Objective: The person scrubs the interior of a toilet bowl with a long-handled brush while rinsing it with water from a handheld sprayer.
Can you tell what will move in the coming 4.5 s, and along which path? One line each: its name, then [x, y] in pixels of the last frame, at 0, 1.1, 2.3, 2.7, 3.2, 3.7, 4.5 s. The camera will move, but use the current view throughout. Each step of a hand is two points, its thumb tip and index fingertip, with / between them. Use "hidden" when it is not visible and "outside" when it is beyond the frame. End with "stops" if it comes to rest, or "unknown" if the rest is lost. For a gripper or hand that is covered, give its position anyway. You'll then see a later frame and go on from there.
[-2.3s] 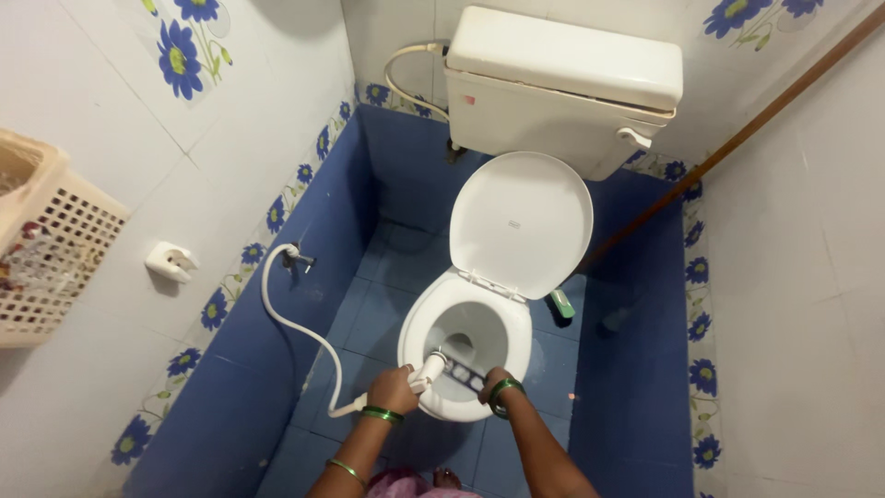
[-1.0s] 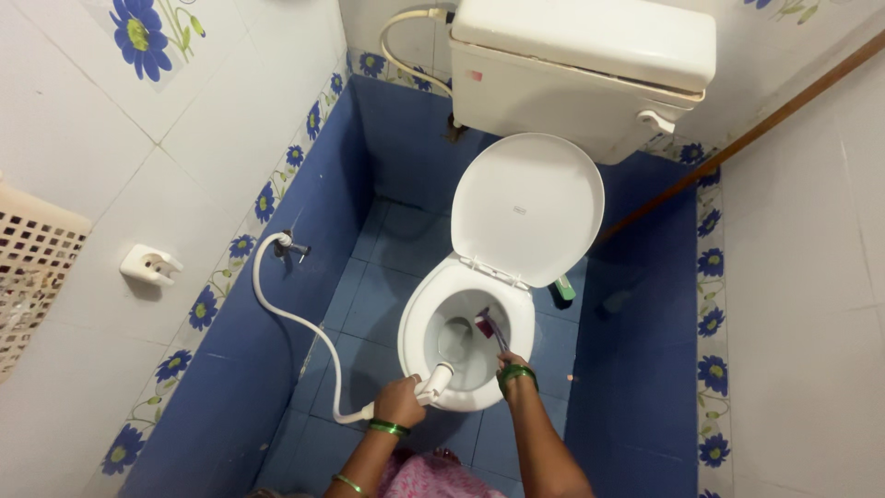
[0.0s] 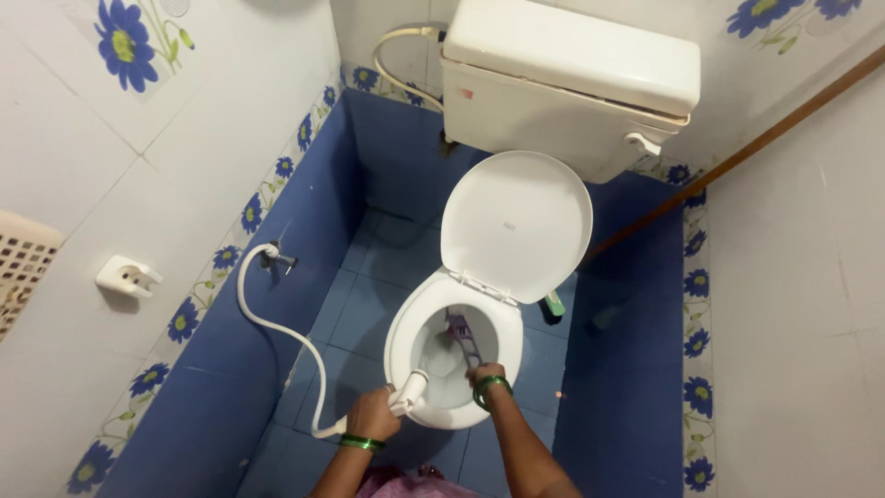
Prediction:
purple long-handled toilet brush: [467, 344] [467, 354] [462, 400] [482, 394] [442, 391] [434, 402] [480, 373]
white handheld sprayer with hose: [408, 394] [386, 407] [407, 391] [399, 395] [377, 410] [362, 409] [372, 417]
left hand: [396, 407]/[396, 390] [367, 429]/[371, 408] [394, 408]/[393, 394] [385, 412]/[388, 393] [366, 422]/[365, 407] [352, 422]/[351, 406] [362, 429]/[364, 412]
right hand: [466, 362]/[469, 364] [475, 382]/[482, 375] [483, 443]/[487, 424] [500, 444]/[504, 433] [473, 436]/[475, 428] [446, 429]/[453, 423] [472, 404]/[480, 406]

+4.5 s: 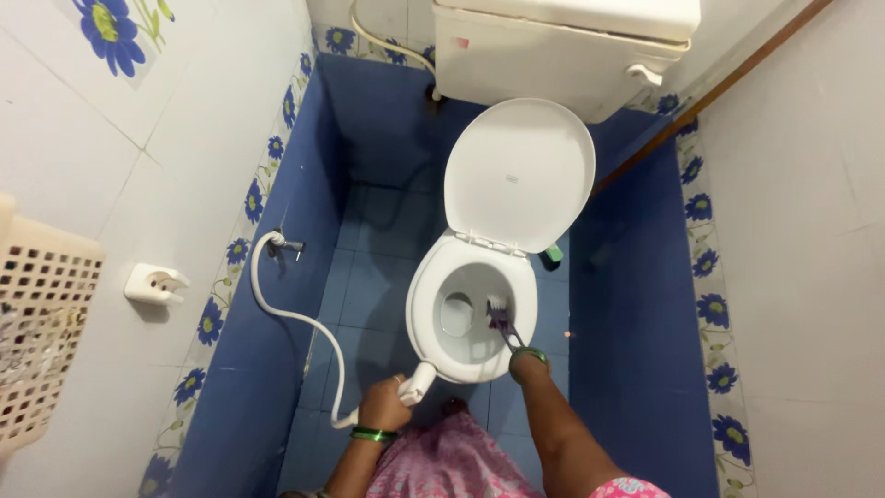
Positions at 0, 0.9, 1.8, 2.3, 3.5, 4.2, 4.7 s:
purple long-handled toilet brush: [506, 328] [497, 295] [494, 294] [499, 296] [486, 332] [492, 340] [498, 297]
white handheld sprayer with hose: [415, 386] [437, 356] [442, 355] [445, 347] [448, 353] stops
left hand: [408, 398]/[406, 382] [433, 368]/[427, 356] [437, 369]/[431, 353] [437, 363]/[432, 346] [443, 367]/[437, 352] [442, 369]/[435, 354] [439, 370]/[434, 359]
right hand: [504, 359]/[511, 359] [499, 321]/[506, 323] [506, 324]/[507, 326] [520, 339]/[519, 338] [524, 345]/[521, 340] [524, 353]/[521, 349] [504, 328]/[507, 331]

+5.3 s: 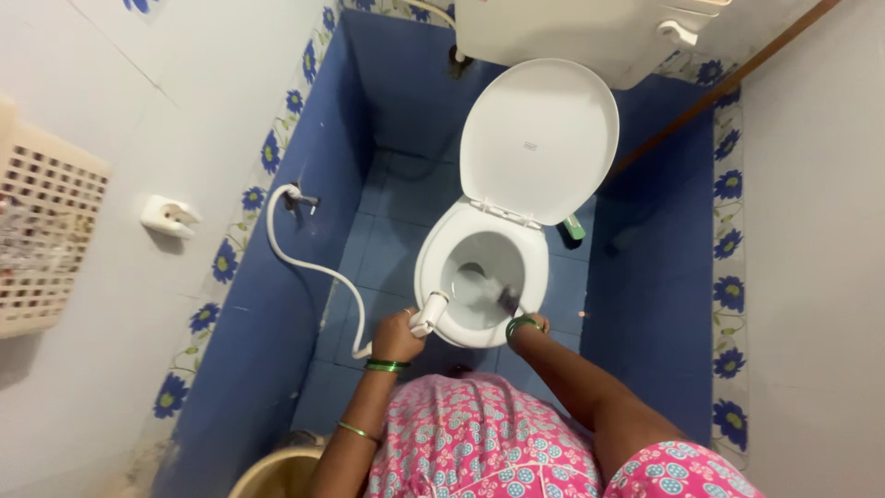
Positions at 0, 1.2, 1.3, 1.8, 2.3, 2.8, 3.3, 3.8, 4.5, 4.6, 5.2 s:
purple long-handled toilet brush: [513, 304] [473, 288] [497, 275] [488, 268] [478, 272] [496, 264] [469, 287] [467, 298] [467, 296] [471, 269] [480, 317]
white handheld sprayer with hose: [427, 315] [402, 312] [402, 315] [399, 316] [393, 311] [407, 314] [400, 316] [418, 317] [409, 317] stops
left hand: [425, 328]/[419, 312] [391, 328]/[389, 305] [392, 331]/[391, 309] [396, 329]/[388, 308] [390, 324]/[382, 304] [400, 330]/[393, 308] [396, 329]/[387, 309] [412, 326]/[405, 309] [405, 331]/[396, 310] stops
right hand: [500, 336]/[507, 330] [495, 331]/[499, 317] [500, 314]/[508, 307] [499, 309]/[502, 309] [488, 310]/[492, 299] [500, 304]/[501, 301] [489, 312]/[488, 309] [485, 336]/[488, 330] [490, 319]/[490, 317] [485, 305]/[487, 302] [510, 344]/[513, 339]

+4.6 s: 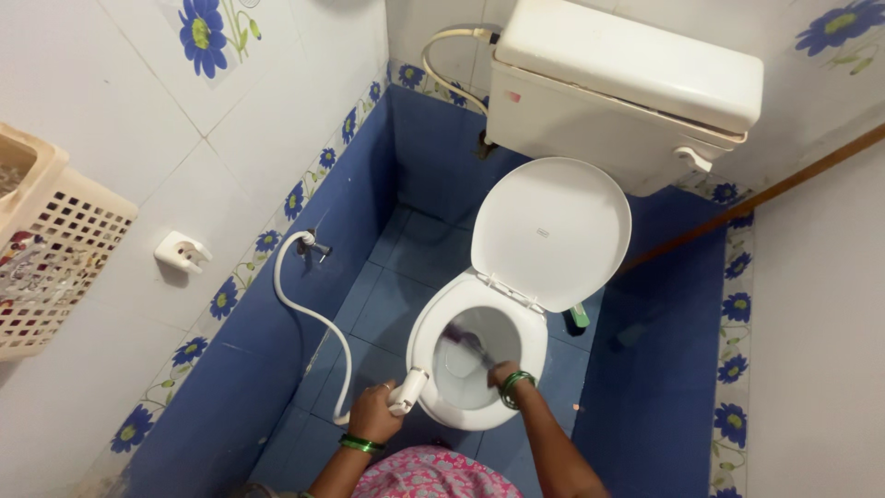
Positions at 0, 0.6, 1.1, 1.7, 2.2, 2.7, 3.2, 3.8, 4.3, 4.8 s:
purple long-handled toilet brush: [474, 349] [476, 402] [475, 405] [477, 408] [499, 416] [539, 446] [561, 429] [537, 409] [558, 446] [556, 421]
white handheld sprayer with hose: [407, 393] [402, 395] [400, 397] [380, 406] [375, 407] [397, 403] [416, 453] [440, 460] [431, 463] [423, 456]
left hand: [401, 405]/[393, 382] [395, 407]/[391, 384] [393, 410]/[388, 385] [374, 419]/[369, 395] [370, 421]/[365, 405] [393, 413]/[390, 389] [407, 463]/[408, 446] [430, 472]/[429, 456] [425, 472]/[422, 456] [418, 468]/[413, 452]
right hand: [483, 390]/[486, 386] [503, 439]/[506, 433] [482, 450]/[495, 436] [499, 444]/[497, 426] [521, 451]/[523, 447] outside [538, 489]/outside [539, 490]/[560, 491] outside outside/[582, 497]

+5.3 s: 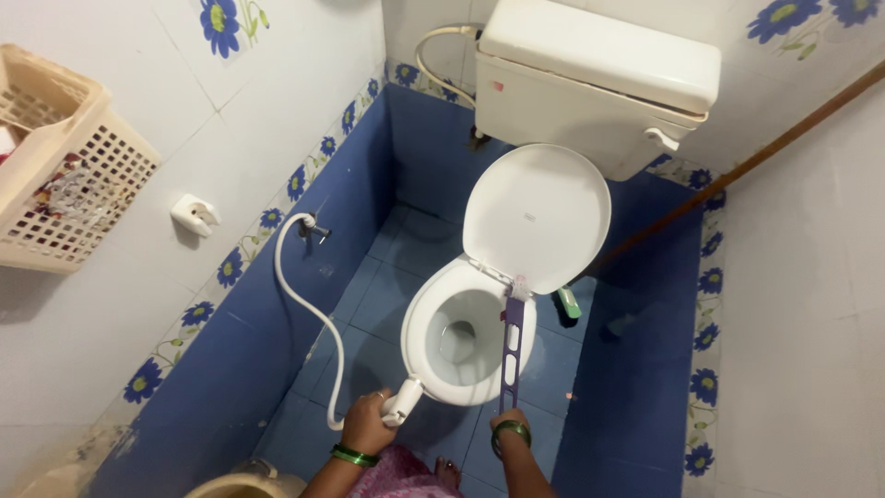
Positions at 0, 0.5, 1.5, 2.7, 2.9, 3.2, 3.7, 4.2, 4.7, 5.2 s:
purple long-handled toilet brush: [512, 349] [426, 383] [470, 335] [506, 432] [519, 450] [541, 432] [538, 439] [535, 445] [550, 429] [561, 438]
white handheld sprayer with hose: [401, 403] [378, 388] [385, 375] [415, 395] [433, 397] [439, 415] [392, 421] [376, 409] [385, 402] [408, 420]
left hand: [397, 415]/[388, 392] [372, 404]/[365, 380] [378, 388]/[375, 369] [411, 406]/[409, 394] [426, 410]/[425, 393] [423, 427]/[427, 411] [385, 420]/[385, 418] [367, 413]/[365, 411] [370, 412]/[369, 405] [392, 425]/[395, 415]
right hand: [495, 418]/[503, 422] [486, 426]/[488, 415] [492, 399]/[497, 401] outside outside outside outside outside outside outside

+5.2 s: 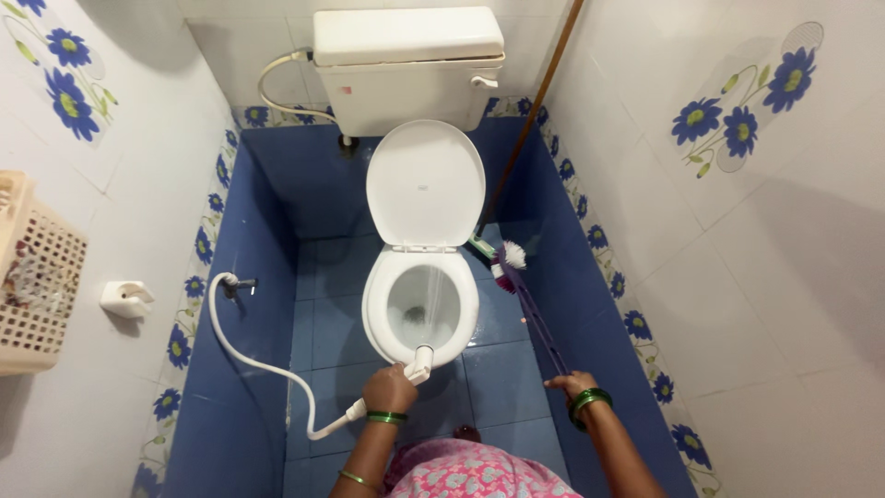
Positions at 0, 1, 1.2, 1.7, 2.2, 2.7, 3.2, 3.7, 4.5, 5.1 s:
purple long-handled toilet brush: [532, 314] [528, 320] [521, 323] [504, 317] [512, 317] [512, 315] [515, 313] [514, 316] [512, 308] [491, 325]
white handheld sprayer with hose: [416, 368] [422, 394] [413, 399] [368, 384] [377, 353] [415, 341] [430, 300] [381, 313] [421, 348] [414, 368]
left hand: [405, 379]/[404, 372] [410, 402]/[412, 397] [401, 408]/[400, 404] [360, 395]/[358, 392] [370, 364]/[365, 362] [412, 351]/[403, 349] [424, 314]/[416, 303] [380, 322]/[368, 318] [421, 357]/[408, 347] [404, 380]/[401, 374]
right hand: [545, 383]/[557, 384] [543, 376]/[554, 382] [536, 376]/[546, 380] [522, 367]/[537, 368] [528, 364]/[538, 365] [527, 366]/[538, 368] [529, 365]/[538, 364] [528, 368]/[543, 363] [529, 362]/[533, 357] [529, 383]/[534, 366]

